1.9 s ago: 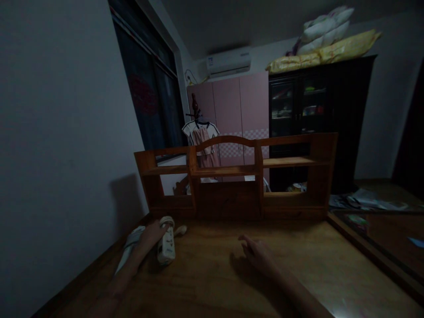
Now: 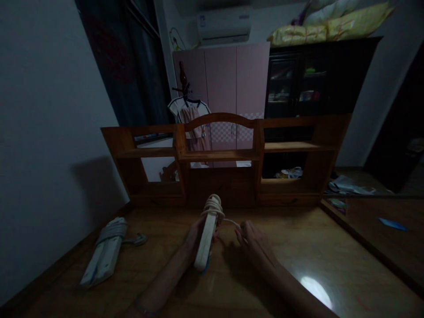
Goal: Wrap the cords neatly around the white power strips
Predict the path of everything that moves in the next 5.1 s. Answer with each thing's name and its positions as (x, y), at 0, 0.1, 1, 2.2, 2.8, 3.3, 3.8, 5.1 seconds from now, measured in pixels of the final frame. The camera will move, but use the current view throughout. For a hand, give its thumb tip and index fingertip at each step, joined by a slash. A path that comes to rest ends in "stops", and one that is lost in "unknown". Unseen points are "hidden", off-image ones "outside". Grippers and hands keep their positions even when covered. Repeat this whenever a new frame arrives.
white power strip with cord: (207, 235) (207, 236) (212, 235) (221, 240) (240, 245) (228, 228) (208, 230) (213, 244)
right hand: (239, 231)/(241, 235) (239, 230)/(241, 234) (255, 217)/(257, 218) (249, 225)/(238, 210) (255, 226)/(247, 219) (262, 215)/(258, 213) (253, 216)/(244, 228) (271, 210)/(268, 218)

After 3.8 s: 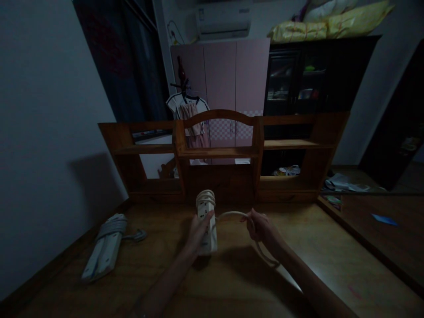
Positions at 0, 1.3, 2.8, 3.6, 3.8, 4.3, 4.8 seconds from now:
white power strip with cord: (207, 225) (213, 238) (216, 230) (205, 240) (208, 241) (210, 222) (216, 224)
left hand: (212, 214)/(209, 215) (216, 222)/(227, 240) (217, 222)/(222, 219) (202, 229)/(223, 238) (205, 230)/(228, 238) (209, 215)/(212, 213) (225, 229)/(215, 212)
right hand: (252, 212)/(243, 223) (270, 206)/(266, 213) (248, 218)/(250, 220) (245, 223)/(241, 213) (254, 216)/(251, 215) (245, 228)/(243, 227) (246, 230)/(247, 235)

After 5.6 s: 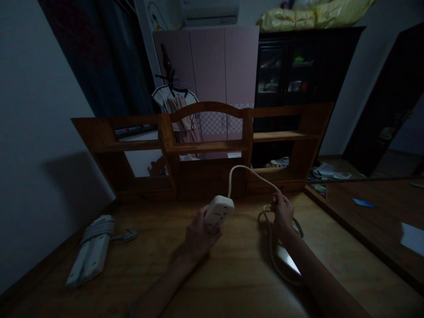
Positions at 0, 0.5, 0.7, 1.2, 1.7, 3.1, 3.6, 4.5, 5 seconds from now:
white power strip with cord: (217, 217) (215, 216) (214, 216) (231, 234) hidden (209, 235) (211, 244) (220, 249) (218, 259)
left hand: (220, 229)/(210, 207) (221, 227)/(209, 206) (220, 227)/(208, 208) (228, 247)/(224, 214) unknown
right hand: (279, 191)/(273, 197) (265, 195)/(270, 192) (255, 200)/(265, 184) (242, 211)/(231, 202) (236, 213)/(230, 206) (245, 206)/(242, 208) (237, 219)/(228, 210) (243, 207)/(241, 200) (237, 211)/(234, 207)

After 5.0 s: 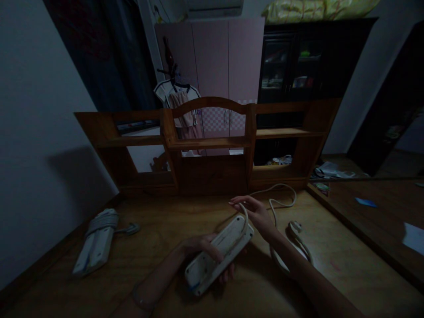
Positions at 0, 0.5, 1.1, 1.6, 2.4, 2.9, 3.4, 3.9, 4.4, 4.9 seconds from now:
white power strip with cord: (219, 254) (221, 259) (223, 255) (221, 252) (214, 233) (211, 232) (213, 226) (199, 210) (212, 210) (232, 227)
left hand: (220, 261)/(239, 256) (223, 266)/(242, 260) (229, 253)/(246, 251) (225, 246)/(241, 251) (217, 216)/(233, 218) (213, 211)/(232, 218) (217, 210)/(224, 219) (207, 203)/(203, 205) (212, 217)/(209, 199) (221, 235)/(234, 214)
right hand: (238, 207)/(235, 203) (232, 212)/(227, 211) (235, 210)/(231, 212) (234, 209)/(231, 209) (235, 218)/(230, 216) (233, 218)/(229, 218) (236, 209)/(240, 212) (234, 212)/(237, 215) (234, 217)/(241, 219) (242, 218)/(256, 215)

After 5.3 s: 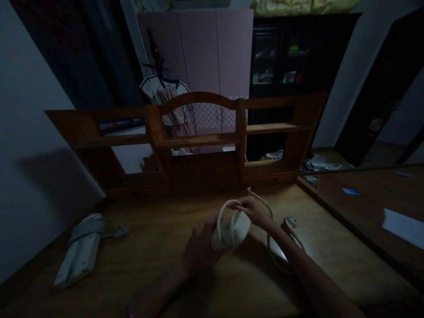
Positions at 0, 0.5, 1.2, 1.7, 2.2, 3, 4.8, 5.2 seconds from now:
white power strip with cord: (230, 232) (200, 216) (204, 206) (213, 209) (201, 206) (185, 208) (199, 221) (200, 221)
left hand: (226, 240)/(221, 211) (201, 203)/(205, 204) (211, 210)/(203, 193) (214, 220)/(210, 195) (205, 214)/(198, 191) (193, 202)/(192, 197) unknown
right hand: (231, 205)/(240, 215) (229, 210)/(227, 210) (222, 219)/(223, 220) (221, 220)/(221, 220) (236, 198)/(240, 181) (192, 265)/(187, 262) (228, 210)/(232, 214) (225, 213)/(231, 217)

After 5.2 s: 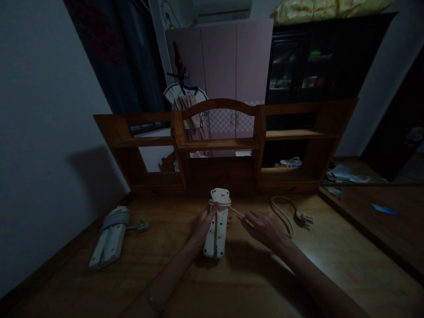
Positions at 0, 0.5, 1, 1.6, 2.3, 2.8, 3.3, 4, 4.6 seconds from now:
white power strip with cord: (217, 223) (215, 225) (215, 227) (216, 220) (227, 217) (231, 216) (229, 213) (232, 214) (226, 228)
right hand: (243, 218)/(248, 223) (242, 221)/(247, 225) (239, 223)/(246, 228) (241, 221)/(249, 227) (235, 225)/(244, 214) (230, 226)/(247, 224) (231, 222)/(243, 222) (236, 221)/(244, 223) (244, 216)/(244, 215)

